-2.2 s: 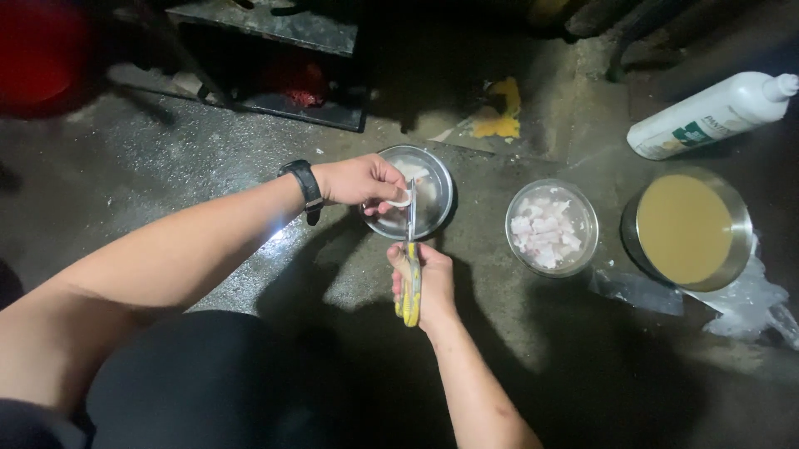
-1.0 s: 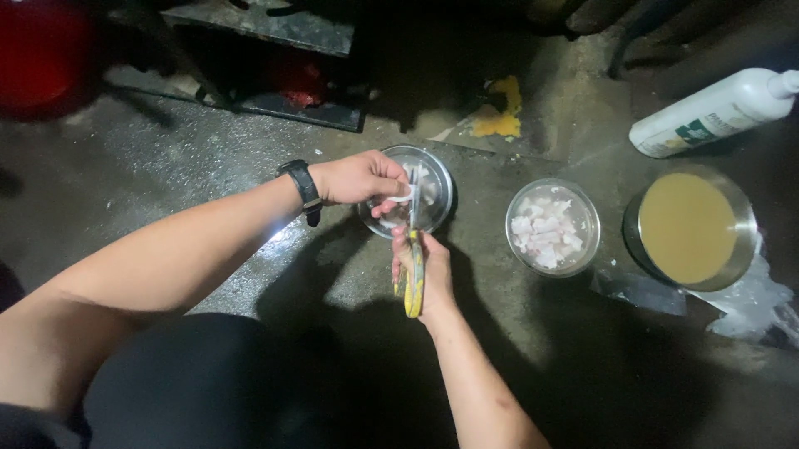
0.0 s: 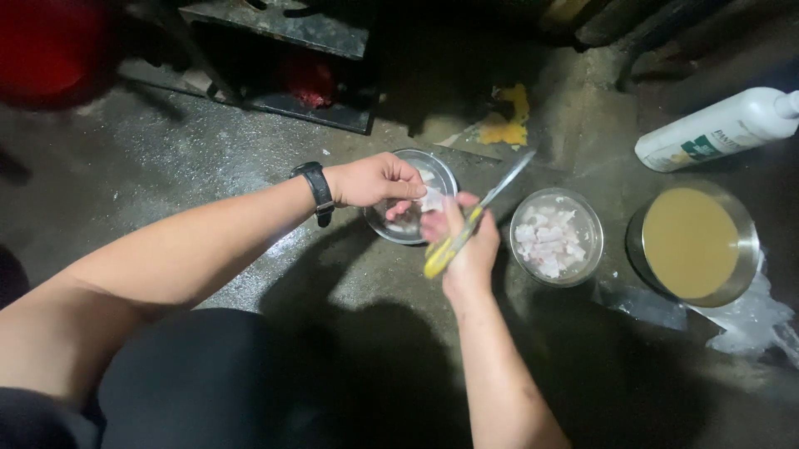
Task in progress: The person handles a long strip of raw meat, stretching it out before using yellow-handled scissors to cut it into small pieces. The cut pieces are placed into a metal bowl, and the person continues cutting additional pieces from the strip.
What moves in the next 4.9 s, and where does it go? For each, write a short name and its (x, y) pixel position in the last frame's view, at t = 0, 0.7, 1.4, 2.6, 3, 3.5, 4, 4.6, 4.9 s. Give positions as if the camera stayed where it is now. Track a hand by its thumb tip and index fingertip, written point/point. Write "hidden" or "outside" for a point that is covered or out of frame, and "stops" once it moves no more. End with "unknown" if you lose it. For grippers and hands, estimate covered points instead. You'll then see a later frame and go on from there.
yellow-handled scissors: (478, 212) (416, 257) (445, 230) (419, 255) (456, 217) (454, 239) (420, 253) (488, 201) (479, 217)
strip of raw meat: (422, 197) (407, 205) (396, 211) (404, 207) (402, 217) (411, 198) (408, 200) (416, 208) (411, 205)
left hand: (425, 194)/(420, 207) (407, 202)/(406, 212) (416, 211)/(420, 209) (411, 203)/(408, 215) (426, 208)/(433, 210) (419, 192)/(411, 203) (414, 198)/(405, 207) (436, 193)/(436, 202) (427, 196)/(421, 206)
right hand: (443, 199)/(458, 200) (392, 249)/(397, 259) (399, 220)/(422, 216) (395, 247)/(397, 255) (404, 211)/(438, 203) (434, 219)/(433, 230) (397, 244)/(400, 256) (434, 188)/(472, 187) (452, 197)/(461, 201)

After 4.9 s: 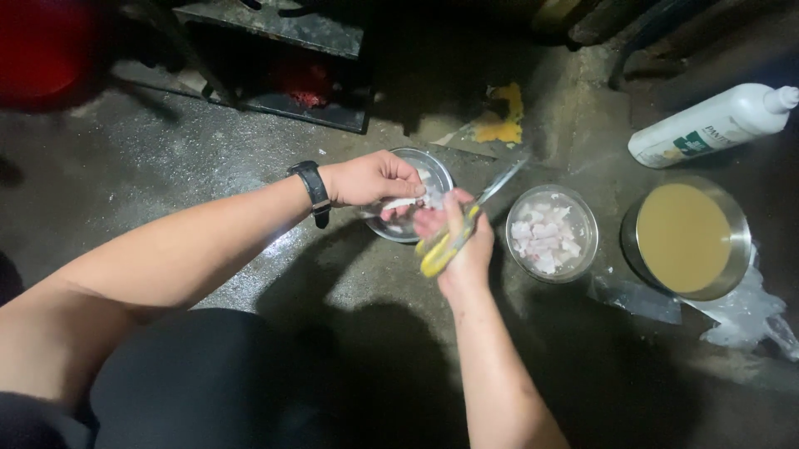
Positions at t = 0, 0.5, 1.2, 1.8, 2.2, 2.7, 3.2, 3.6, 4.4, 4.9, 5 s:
yellow-handled scissors: (473, 213) (417, 242) (432, 235) (480, 198) (424, 260) (411, 256) (467, 209) (439, 243) (433, 259) (541, 334) (572, 345)
strip of raw meat: (406, 202) (406, 198) (395, 211) (407, 210) (392, 200) (378, 210) (405, 211) (401, 200) hidden hidden hidden
cut raw meat pieces in water: (426, 193) (426, 193) (426, 193) (426, 193) (426, 193) (426, 193) (426, 193) (426, 193) (421, 205) (415, 206) (412, 203)
left hand: (421, 194)/(416, 203) (407, 196)/(404, 205) (406, 208)/(410, 212) (422, 203)/(416, 214) (415, 194)/(410, 202) (401, 210)/(394, 214) (424, 200)/(423, 206) (415, 193)/(409, 203) (406, 211)/(402, 195) (415, 207)/(425, 201) (423, 199)/(426, 196)
right hand: (446, 193)/(455, 198) (402, 235)/(396, 243) (395, 225)/(411, 228) (426, 193)/(464, 186) (409, 241)/(404, 246) (387, 251)/(392, 258) (417, 199)/(454, 196) (419, 226)/(418, 237) (413, 242)/(413, 263) (526, 334)/(521, 332) (544, 376)/(543, 350)

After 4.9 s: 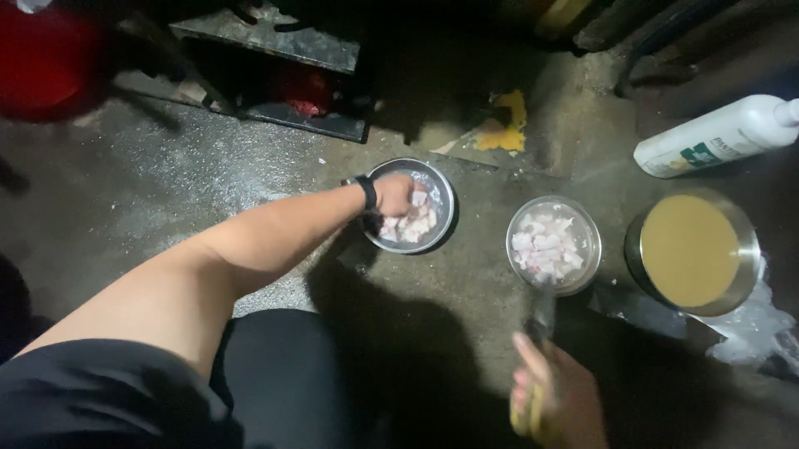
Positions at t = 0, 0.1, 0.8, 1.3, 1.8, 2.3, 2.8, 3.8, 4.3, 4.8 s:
yellow-handled scissors: (541, 349) (572, 362) (554, 354) (552, 349) (422, 179) (305, 7) (340, 27) stops
cut raw meat pieces in water: (413, 218) (410, 216) (417, 210) (429, 202) (405, 206) (411, 202) (414, 215) (432, 211) (429, 202) (430, 213)
left hand: (416, 216)/(425, 209) (423, 208)/(427, 204) (397, 178)/(413, 173) (437, 202)/(434, 208) (418, 208)/(414, 205) (409, 202)/(417, 202) (393, 230)/(404, 212) (433, 220)/(422, 218) (436, 203)/(433, 200) (421, 231)/(421, 219)
right hand: (525, 350)/(521, 346) (543, 393)/(542, 366) (522, 353)/(528, 371) (517, 347)/(534, 340) (422, 204)/(439, 166) (364, 29)/(359, 3) (535, 404)/(536, 369) (547, 447)/(553, 387) (545, 442)/(550, 386) (572, 437)/(550, 392)

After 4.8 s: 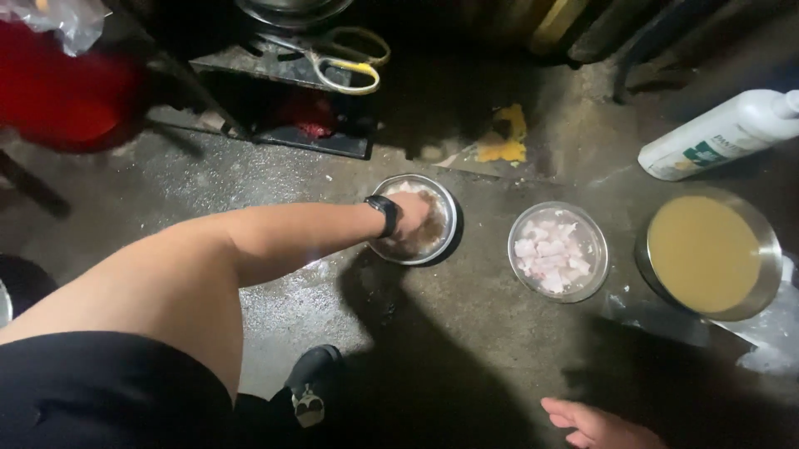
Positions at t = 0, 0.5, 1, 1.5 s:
left hand: (414, 240)/(414, 230) (435, 209)/(425, 219) (420, 228)/(419, 235) (421, 204)/(414, 212)
right hand: (569, 447)/(547, 402) (577, 429)/(548, 399) outside/(544, 396) (507, 407)/(512, 372)

